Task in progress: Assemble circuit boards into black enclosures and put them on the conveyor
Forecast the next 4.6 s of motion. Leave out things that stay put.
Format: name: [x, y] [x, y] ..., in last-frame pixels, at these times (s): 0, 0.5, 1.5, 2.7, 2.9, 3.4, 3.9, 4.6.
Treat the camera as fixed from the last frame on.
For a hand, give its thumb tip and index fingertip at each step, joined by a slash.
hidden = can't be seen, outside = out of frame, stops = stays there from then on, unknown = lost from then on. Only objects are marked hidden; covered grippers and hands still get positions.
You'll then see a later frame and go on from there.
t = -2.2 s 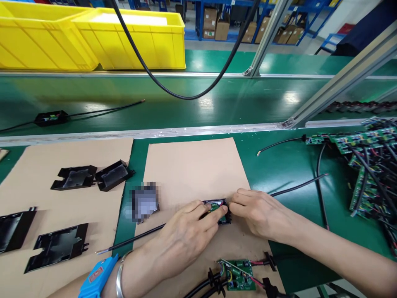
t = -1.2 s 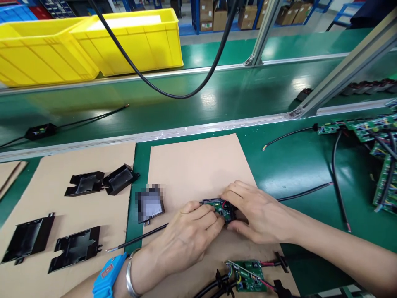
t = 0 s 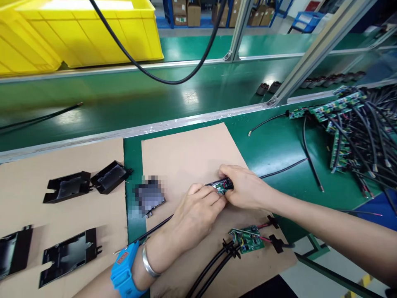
black enclosure with wired circuit board: [220, 187] [229, 194] [221, 185] [233, 187] [236, 191] [213, 198] [137, 92] [69, 99]
black plastic enclosure: [150, 197] [150, 197] [150, 197] [150, 197] [150, 197] [150, 197] [150, 197] [201, 208]
left hand: [218, 205]/[228, 203] [218, 208]/[229, 200] [216, 207]/[223, 203] [222, 209]/[232, 189] [203, 199]/[209, 181] [200, 201]/[203, 203] [112, 97]/[118, 97] [204, 218]/[206, 188]
right hand: [233, 192]/[223, 183] [235, 203]/[221, 178] [227, 192]/[220, 184] [240, 186]/[236, 192] [244, 185]/[236, 187] [213, 211]/[211, 205] [234, 109]/[228, 110] [258, 227]/[261, 235]

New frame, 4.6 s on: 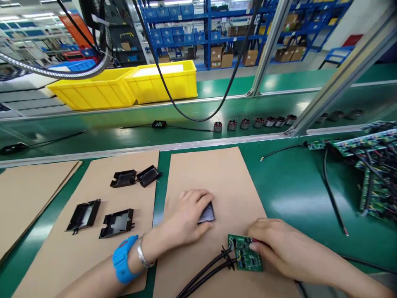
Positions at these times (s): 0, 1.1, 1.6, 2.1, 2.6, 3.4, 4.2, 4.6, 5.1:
black plastic enclosure: [205, 212] [214, 212] [219, 218] [220, 219] [222, 217] [225, 218] [224, 217] [228, 219] [225, 217]
green circuit board with cables: [242, 246] [223, 217] [218, 216] [220, 218] [221, 219] [223, 219] [223, 218] [228, 220] [224, 218]
left hand: [207, 222]/[212, 197] [207, 219]/[211, 214] [214, 232]/[215, 200] [220, 237]/[216, 215] [217, 236]/[214, 215] [213, 214]/[213, 226] [210, 220]/[213, 223] [209, 219]/[210, 224] [208, 218]/[218, 215]
right hand: [256, 245]/[258, 253] [233, 221]/[225, 214] [228, 217]/[222, 216] [230, 217]/[229, 221] [226, 214]/[227, 219] [226, 215]/[227, 218] [221, 218]/[224, 209] [219, 222]/[216, 208] [225, 220]/[225, 214]

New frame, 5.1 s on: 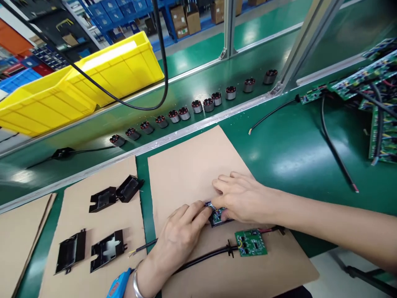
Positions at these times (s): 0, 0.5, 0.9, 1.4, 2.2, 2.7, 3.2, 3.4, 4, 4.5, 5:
black plastic enclosure: [218, 214] [221, 210] [214, 205] [207, 205] [211, 202] [215, 207] [215, 205] [216, 209] [187, 129] [108, 126] [108, 126]
green circuit board with cables: [218, 214] [221, 209] [213, 203] [207, 203] [211, 200] [215, 207] [215, 204] [216, 210] [187, 128] [108, 126] [108, 126]
green circuit board with cables: [251, 243] [251, 243] [251, 243] [251, 243] [251, 243] [251, 243] [251, 243] [251, 243] hidden hidden [250, 232]
black plastic enclosure: [128, 189] [128, 189] [128, 189] [128, 189] [128, 189] [128, 189] [128, 189] [128, 189] [128, 189] [128, 189] [139, 191]
left hand: [201, 218]/[212, 211] [220, 238]/[232, 218] [217, 225]/[230, 218] [217, 222]/[230, 215] [214, 221]/[230, 213] [212, 223]/[224, 204] [206, 228]/[223, 201] [206, 226]/[217, 197] [145, 151]/[151, 152] [142, 110]/[138, 103] [151, 203]/[145, 181]
right hand: [220, 214]/[219, 209] [237, 225]/[222, 198] [237, 220]/[223, 202] [241, 200]/[240, 214] [242, 200]/[240, 212] [237, 201]/[236, 205] [236, 198]/[236, 207] [236, 201]/[234, 204] [233, 95]/[229, 104] [217, 121]/[211, 119] [258, 235]/[248, 234]

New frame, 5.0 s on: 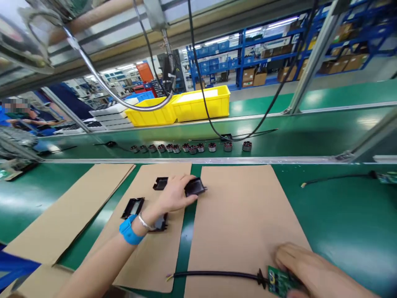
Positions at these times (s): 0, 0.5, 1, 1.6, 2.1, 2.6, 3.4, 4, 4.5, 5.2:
green circuit board with cables: [282, 282] [273, 261] [249, 231] [244, 231] [241, 232] [241, 233] [241, 234] [244, 234] [241, 234] [251, 233]
black plastic enclosure: [194, 187] [249, 228] [250, 238] [247, 233] [242, 230] [245, 232] [245, 234] [246, 233] [244, 232] [252, 230]
left hand: [198, 200]/[200, 182] [273, 264]/[268, 250] [252, 234]/[247, 248] [237, 249]/[238, 219] [235, 244]/[238, 221] [220, 232]/[227, 238] [221, 230]/[226, 231] [226, 230]/[231, 228] [228, 227]/[239, 228] [242, 245]/[258, 243]
right hand: [293, 288]/[282, 279] [289, 262]/[272, 261] [268, 237]/[254, 225] [254, 234]/[245, 230] [251, 230]/[250, 235] [252, 229]/[250, 235] [246, 234]/[245, 228] [240, 239]/[242, 229] [245, 233]/[245, 232] [261, 250]/[255, 232]

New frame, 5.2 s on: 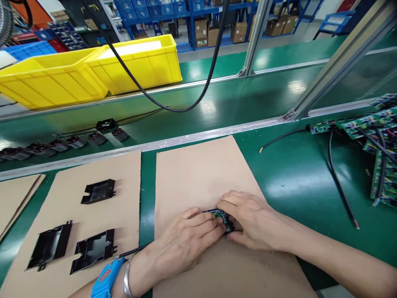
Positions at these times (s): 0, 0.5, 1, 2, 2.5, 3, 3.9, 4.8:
green circuit board with cables: [220, 219] [217, 220] [215, 221] [222, 221] [223, 224] [216, 221] [174, 120] [166, 113]
black plastic enclosure: [220, 221] [218, 222] [215, 223] [222, 223] [223, 225] [217, 223] [174, 120] [166, 113]
left hand: [212, 239]/[227, 229] [212, 236]/[225, 232] [212, 233]/[223, 231] [212, 236]/[226, 229] [214, 244]/[229, 229] [212, 250]/[230, 226] [169, 132]/[172, 117] unknown
right hand: [231, 234]/[224, 218] [243, 216]/[249, 226] [243, 215]/[239, 228] [240, 223]/[233, 222] [241, 222]/[231, 219] [238, 222]/[234, 226] [261, 109]/[254, 106] [281, 244]/[270, 225]

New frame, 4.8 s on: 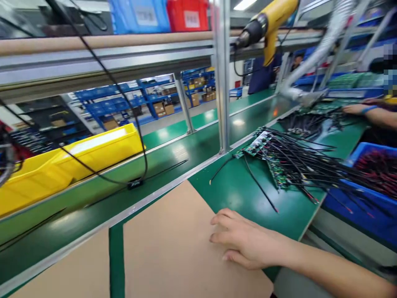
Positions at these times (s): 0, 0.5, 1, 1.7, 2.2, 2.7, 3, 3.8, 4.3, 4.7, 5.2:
black plastic enclosure: hidden hidden [156, 260] [162, 258] [167, 257] stops
black plastic enclosure: hidden hidden [155, 285] outside stops
panel of green circuit boards with cables: [257, 143] [262, 144] [254, 153] [216, 191] hidden [182, 221] [175, 205] [219, 244] [225, 251] [216, 250] [142, 258]
right hand: [228, 258]/[216, 245] [257, 152]/[265, 140] unknown

